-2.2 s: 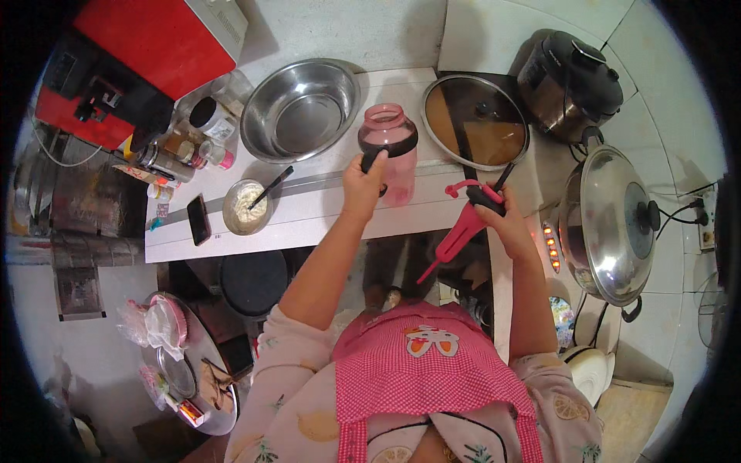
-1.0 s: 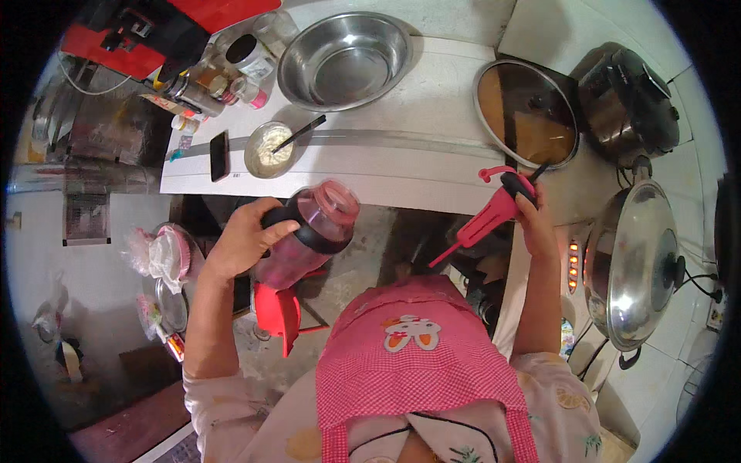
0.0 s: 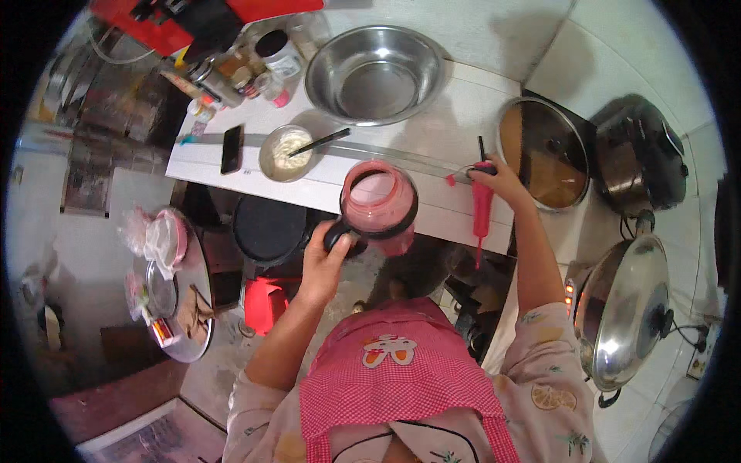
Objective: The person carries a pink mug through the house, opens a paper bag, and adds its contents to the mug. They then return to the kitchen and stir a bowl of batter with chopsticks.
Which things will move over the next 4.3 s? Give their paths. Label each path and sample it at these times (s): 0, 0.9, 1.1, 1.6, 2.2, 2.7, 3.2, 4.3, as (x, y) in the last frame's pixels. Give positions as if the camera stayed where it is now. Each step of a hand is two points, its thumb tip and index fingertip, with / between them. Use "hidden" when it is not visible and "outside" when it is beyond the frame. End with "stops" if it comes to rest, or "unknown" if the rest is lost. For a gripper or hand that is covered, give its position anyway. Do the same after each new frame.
pink translucent mug with black handle: (379, 208) (234, 408) (227, 439) (186, 433) (166, 450) outside outside outside
pink and black mug lid with straw: (482, 197) (358, 302) (358, 302) hidden hidden hidden hidden hidden
clear plastic door curtain: (150, 440) (150, 440) (150, 440) (150, 440) (150, 440) (150, 440) outside hidden
left hand: (346, 237)/(344, 226) (238, 422)/(251, 424) (239, 443)/(246, 441) (193, 434)/(195, 432) (164, 444)/(165, 442) (160, 458)/(161, 457) outside outside
right hand: (473, 173)/(483, 160) (254, 335)/(251, 331) (231, 388)/(229, 387) (178, 408)/(179, 408) (155, 436)/(157, 437) (146, 456)/(148, 457) outside outside

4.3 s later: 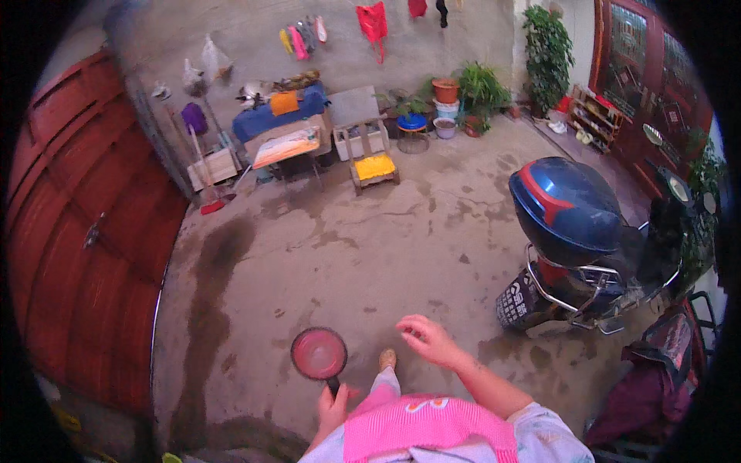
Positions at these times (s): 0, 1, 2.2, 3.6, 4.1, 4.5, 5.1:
pink translucent mug with black handle: (318, 353) (451, 115) (567, 97) (625, 101) (624, 102) (628, 105) (644, 120)
dark red door with glass panel and lever handle: (674, 102) (674, 102) hidden (664, 112) (669, 120) (665, 119) (687, 164)
left hand: (344, 391)/(347, 394) (446, 130)/(446, 133) (561, 96)/(560, 97) (621, 99)/(622, 101) (622, 101)/(622, 101) (623, 102)/(625, 104) (637, 115)/(638, 117)
right hand: (409, 340)/(405, 331) (463, 107)/(460, 108) (574, 97)/(576, 97) (651, 100)/(653, 100) (655, 105)/(657, 111) (654, 106)/(653, 110) (663, 139)/(665, 147)

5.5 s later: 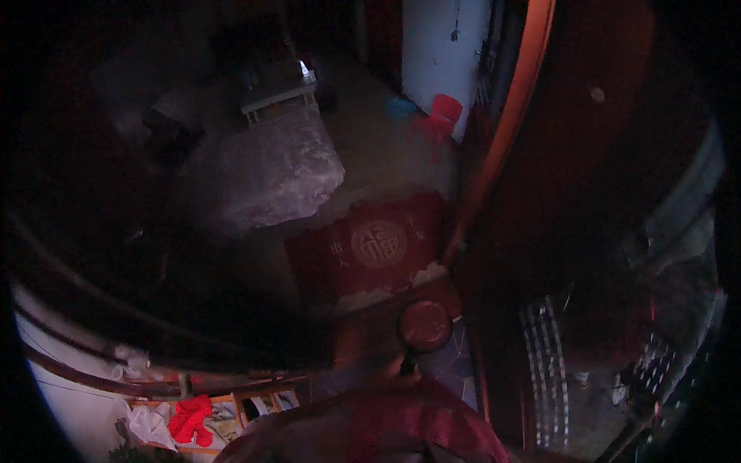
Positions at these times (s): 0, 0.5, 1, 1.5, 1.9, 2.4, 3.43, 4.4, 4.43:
pink translucent mug with black handle: (424, 326) (410, 198) (399, 107) (386, 70) (379, 56) (378, 44) (363, 30) (340, 26) (340, 26)
left hand: (415, 373)/(416, 366) (416, 212)/(415, 214) (400, 116)/(400, 119) (382, 77)/(382, 80) (376, 61)/(376, 64) (377, 46)/(377, 48) (360, 31)/(360, 32) (337, 28)/(337, 29) (338, 28)/(337, 29)
right hand: (562, 385)/(564, 379) (442, 260)/(438, 258) (420, 133)/(416, 134) (417, 63)/(414, 63) (419, 29)/(419, 29) (421, 3)/outside (381, 23)/(381, 24) (342, 23)/(342, 25) (343, 23)/(343, 25)

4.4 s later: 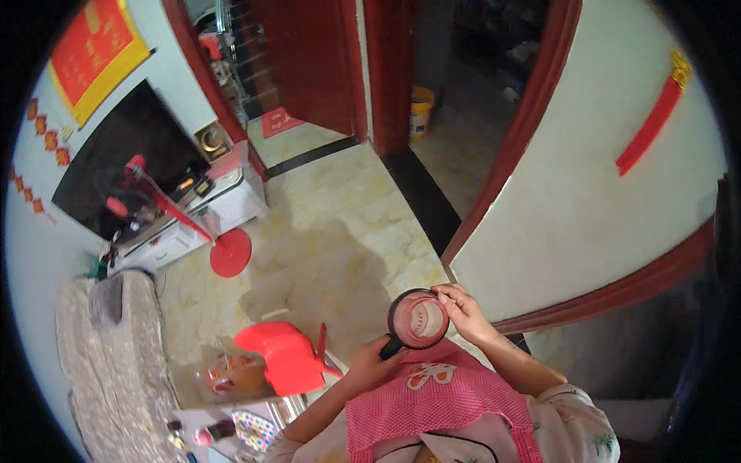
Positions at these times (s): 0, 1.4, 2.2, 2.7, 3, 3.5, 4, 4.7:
pink translucent mug with black handle: (418, 318) (450, 76) (455, 55) (462, 49) (479, 48) (520, 54) (543, 59) (567, 67)
left hand: (405, 354)/(398, 345) (439, 79)/(439, 85) (453, 57)/(450, 63) (460, 51)/(457, 55) (477, 50)/(473, 53) (516, 56)/(514, 59) (538, 60)/(538, 62) (553, 65)/(552, 64)
right hand: (442, 299)/(435, 292) (465, 73)/(462, 73) outside outside outside (526, 52)/(526, 53) (542, 57)/(550, 56) (565, 68)/(571, 67)

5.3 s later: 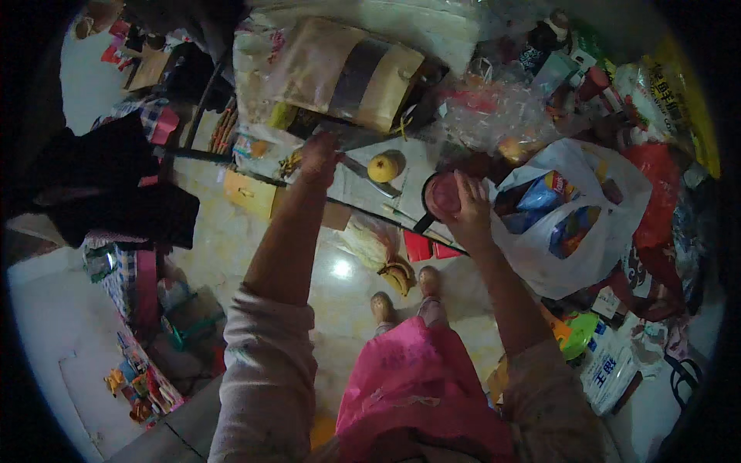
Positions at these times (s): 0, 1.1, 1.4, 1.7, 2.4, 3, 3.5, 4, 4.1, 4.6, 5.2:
brown paper bag: (345, 75) (316, 295) (327, 377) (309, 372) (323, 370) (307, 372) (314, 373) (316, 374) (317, 375) (327, 382) (319, 375)
left hand: (328, 133)/(331, 133) (272, 332)/(273, 322) (290, 373)/(292, 373) (282, 369)/(279, 367) (299, 391)/(302, 381) (299, 411)/(318, 407) (309, 411)/(321, 404) (303, 408)/(321, 408) (304, 408)/(321, 408) (326, 411)/(336, 405) (309, 407)/(322, 399)
right hand: (437, 206)/(457, 172) (440, 299)/(455, 263) (363, 398)/(353, 377) (347, 413)/(348, 403) (322, 404)/(321, 400) (321, 418)/(322, 408) (319, 423)/(320, 413) (324, 426)/(328, 414) (323, 428)/(328, 416) (335, 422)/(337, 408) (348, 419)/(349, 416)

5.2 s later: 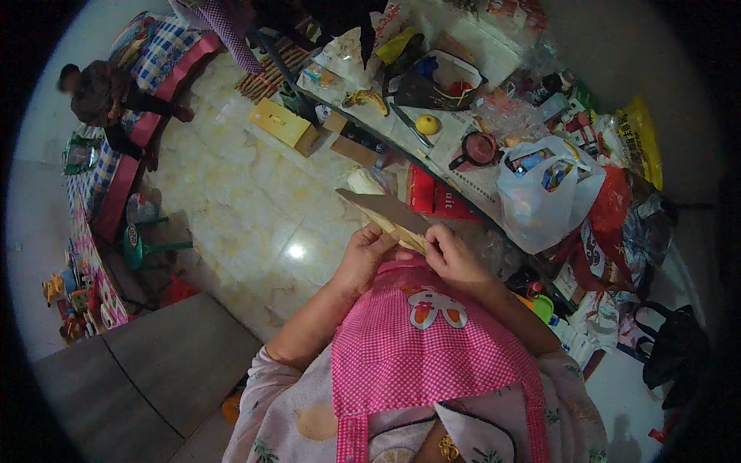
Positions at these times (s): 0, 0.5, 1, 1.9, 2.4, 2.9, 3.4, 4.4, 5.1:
brown paper bag: (391, 219) (393, 227) (396, 225) (403, 226) (405, 236) (405, 229) (382, 217) (394, 214) (385, 215)
left hand: (394, 230)/(405, 227) (408, 234)/(414, 255) (407, 245)/(413, 263) (408, 245)/(425, 249) (397, 238)/(417, 232) (405, 242)/(424, 237) (370, 221)/(391, 215) (422, 238)/(434, 243) (420, 249)/(428, 253)
right hand: (427, 248)/(432, 241) (418, 244)/(422, 241) (417, 248)/(420, 248) (428, 246)/(428, 241) (430, 248)/(429, 244) (435, 250)/(434, 243) (441, 261)/(439, 251) (434, 247)/(438, 243) (427, 257)/(432, 254)

